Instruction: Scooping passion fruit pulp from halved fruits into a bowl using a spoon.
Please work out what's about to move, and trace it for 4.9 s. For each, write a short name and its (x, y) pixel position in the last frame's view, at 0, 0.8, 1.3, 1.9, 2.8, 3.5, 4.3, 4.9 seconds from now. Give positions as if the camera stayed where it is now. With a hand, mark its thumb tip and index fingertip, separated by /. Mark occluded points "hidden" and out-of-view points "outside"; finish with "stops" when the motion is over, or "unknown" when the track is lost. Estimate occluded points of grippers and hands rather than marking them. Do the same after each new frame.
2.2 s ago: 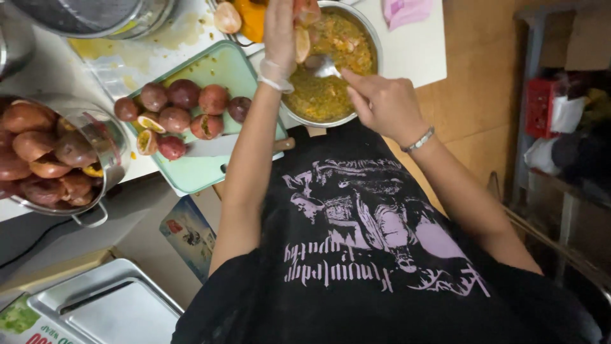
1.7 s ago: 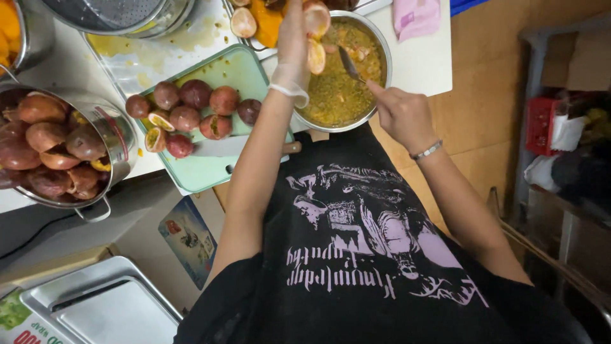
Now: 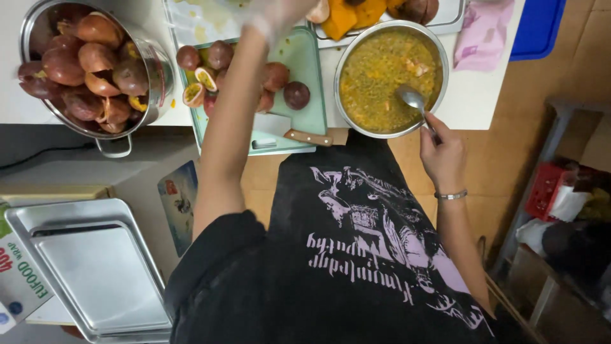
metal spoon: (417, 106) (376, 98) (409, 89) (413, 87) (394, 94) (394, 80) (392, 67) (390, 78)
red-brown passion fruit: (275, 76) (350, 55) (387, 57) (387, 63) (388, 71) (384, 64) (385, 64) (384, 59)
right hand: (424, 128)/(427, 115) (392, 125)/(393, 110) (417, 124)/(422, 106) (426, 119)/(426, 100) (411, 126)/(407, 104) (409, 113)/(406, 87) (405, 110)/(402, 82) (409, 117)/(399, 86)

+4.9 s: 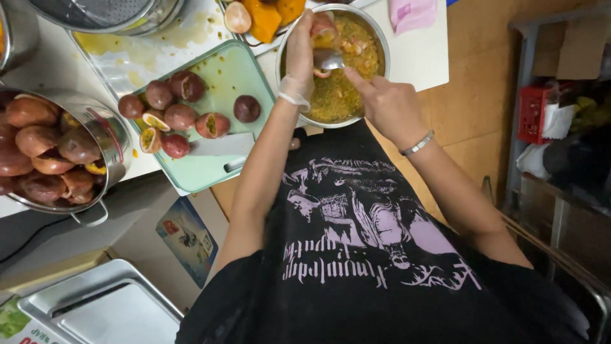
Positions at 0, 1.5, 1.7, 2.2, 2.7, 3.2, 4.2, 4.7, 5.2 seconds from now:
metal spoon: (334, 62) (332, 56) (334, 71) (336, 64) (332, 69) (340, 68) (340, 77) (344, 75) (344, 72)
red-brown passion fruit: (324, 44) (327, 30) (324, 32) (327, 30) (336, 35) (332, 41) (340, 46) (327, 52) (318, 57)
left hand: (306, 16)/(326, 23) (322, 15)/(329, 9) (314, 10)/(323, 6) (318, 10)/(326, 3) (330, 13)/(333, 10) (327, 15)/(327, 21) (338, 21)/(326, 31) (311, 11)/(326, 23) (296, 18)/(317, 27)
right hand: (366, 94)/(346, 68) (361, 93)/(345, 66) (367, 98)/(347, 76) (365, 88)/(352, 70) (371, 104)/(344, 80) (376, 102)/(349, 79) (365, 113)/(348, 85) (367, 109)/(354, 84) (369, 109)/(353, 83)

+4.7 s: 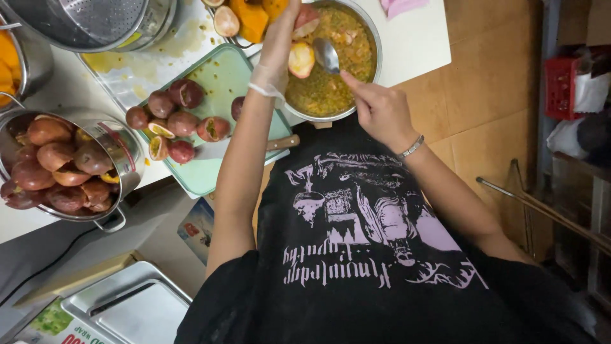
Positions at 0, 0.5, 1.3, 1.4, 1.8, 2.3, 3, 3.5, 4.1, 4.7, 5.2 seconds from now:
metal spoon: (331, 62) (332, 59) (346, 54) (345, 58) (343, 67) (322, 60) (345, 50) (320, 55) (321, 51) (330, 52) (319, 64)
red-brown passion fruit: (304, 40) (297, 47) (258, 62) (226, 51) (164, 57) stops
dark purple passion fruit: (238, 108) (238, 108) (238, 108) (238, 108) (238, 108) (258, 58) (302, 43) (306, 41) (306, 47) (307, 44) (303, 40)
left hand: (292, 1)/(311, 11) (279, 10)/(303, 17) (232, 27)/(268, 27) (201, 26)/(229, 26) (233, 93)/(222, 71) (269, 69)/(248, 27) (290, 36)/(301, 20) (292, 18)/(311, 8) (295, 23)/(309, 18) (301, 22)/(311, 17) (288, 15)/(303, 20)
right hand: (359, 95)/(342, 71) (362, 95)/(342, 70) (369, 80)/(359, 61) (367, 83)/(357, 65) (363, 89)/(354, 71) (352, 88)/(347, 70) (371, 81)/(365, 62) (347, 87)/(339, 66) (353, 78)/(336, 56) (361, 82)/(340, 63) (353, 87)/(335, 69)

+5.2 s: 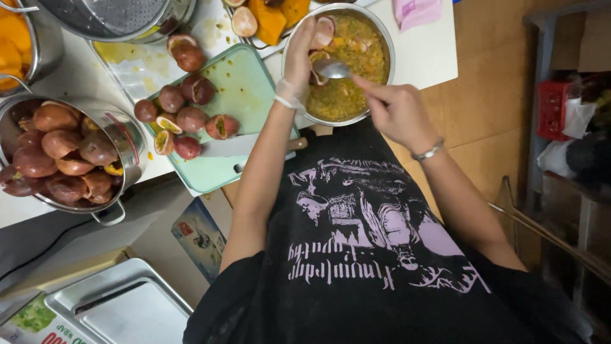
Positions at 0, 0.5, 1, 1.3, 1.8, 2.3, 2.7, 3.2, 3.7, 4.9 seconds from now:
metal spoon: (339, 72) (331, 68) (334, 77) (331, 80) (343, 71) (331, 89) (347, 68) (352, 61) stops
dark purple passion fruit: (322, 48) (329, 42) (328, 38) (326, 40) (329, 34) (312, 43) (314, 51) (313, 60) (316, 62) (299, 64)
left hand: (310, 23)/(323, 29) (327, 24)/(335, 25) (333, 28)/(337, 20) (330, 25)/(335, 21) (336, 25)/(330, 25) (306, 9)/(321, 28) (309, 14)/(326, 24) (308, 28)/(326, 25) (316, 34)/(330, 31) (285, 36)/(311, 36)
right hand: (370, 95)/(355, 77) (362, 97)/(343, 77) (362, 100)/(345, 83) (358, 102)/(342, 88) (376, 103)/(352, 88) (372, 109)/(350, 93) (376, 97)/(358, 78) (377, 91)/(364, 72) stops

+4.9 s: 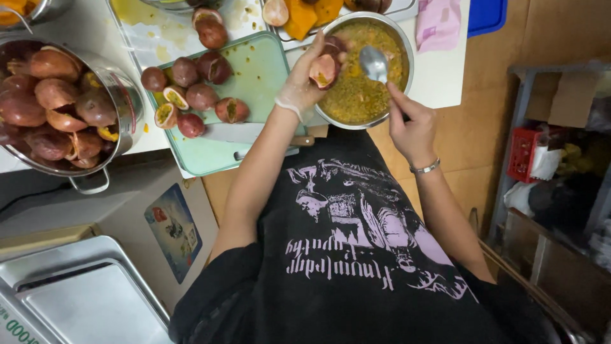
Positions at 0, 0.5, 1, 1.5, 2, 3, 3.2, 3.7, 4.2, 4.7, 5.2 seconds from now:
metal spoon: (378, 71) (373, 75) (381, 74) (379, 77) (381, 79) (373, 66) (372, 75) (368, 60) (367, 53) (355, 58) (362, 67)
dark purple passion fruit: (327, 63) (330, 62) (328, 57) (331, 61) (249, 14) stops
dark red passion fruit: (214, 69) (214, 69) (214, 69) (214, 69) (214, 69) (335, 61) (340, 64) (353, 63) (356, 44) (349, 39) (351, 40)
left hand: (317, 34)/(340, 39) (327, 41)/(339, 38) (323, 35)/(345, 31) (328, 40)/(347, 35) (226, 37)/(218, 24) (333, 57)/(338, 39) (340, 55)/(349, 43) (342, 31)/(358, 36) (346, 32)/(358, 33) (335, 20)/(353, 35) (336, 19)/(350, 25)
right hand: (392, 101)/(390, 84) (388, 106)/(386, 88) (394, 105)/(393, 89) (395, 105)/(394, 88) (394, 106)/(395, 89) (387, 99)/(388, 81) (388, 105)/(386, 88) (382, 97)/(377, 75) (380, 94)/(374, 66) (373, 92)/(367, 70) (381, 101)/(373, 77)

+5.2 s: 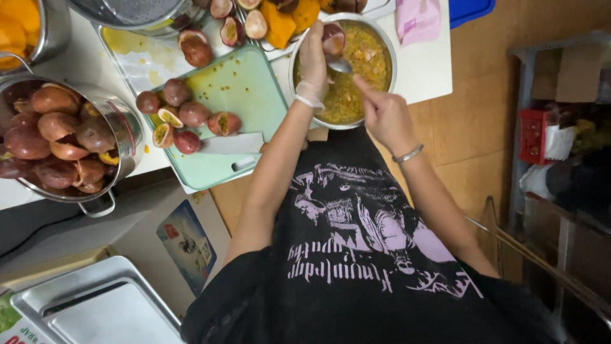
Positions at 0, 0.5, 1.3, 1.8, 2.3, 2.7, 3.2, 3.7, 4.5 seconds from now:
metal spoon: (344, 68) (346, 62) (339, 71) (345, 52) (352, 52) (353, 56) (339, 75) (339, 80) (342, 74)
dark red passion fruit: (332, 43) (339, 33) (328, 28) (338, 33) (340, 29) (341, 27) (323, 27) (329, 26) (322, 33)
left hand: (315, 25)/(330, 28) (325, 22)/(341, 21) (309, 14)/(329, 13) (322, 20)/(333, 21) (323, 16)/(337, 17) (322, 13)/(342, 14) (306, 13)/(320, 6) (319, 9)/(331, 2) (305, 6)/(320, 4)
right hand: (368, 99)/(356, 76) (365, 94)/(361, 74) (365, 99)/(350, 76) (370, 92)/(354, 67) (373, 83)/(366, 57) (379, 83)/(369, 60) (363, 106)/(349, 84) stops

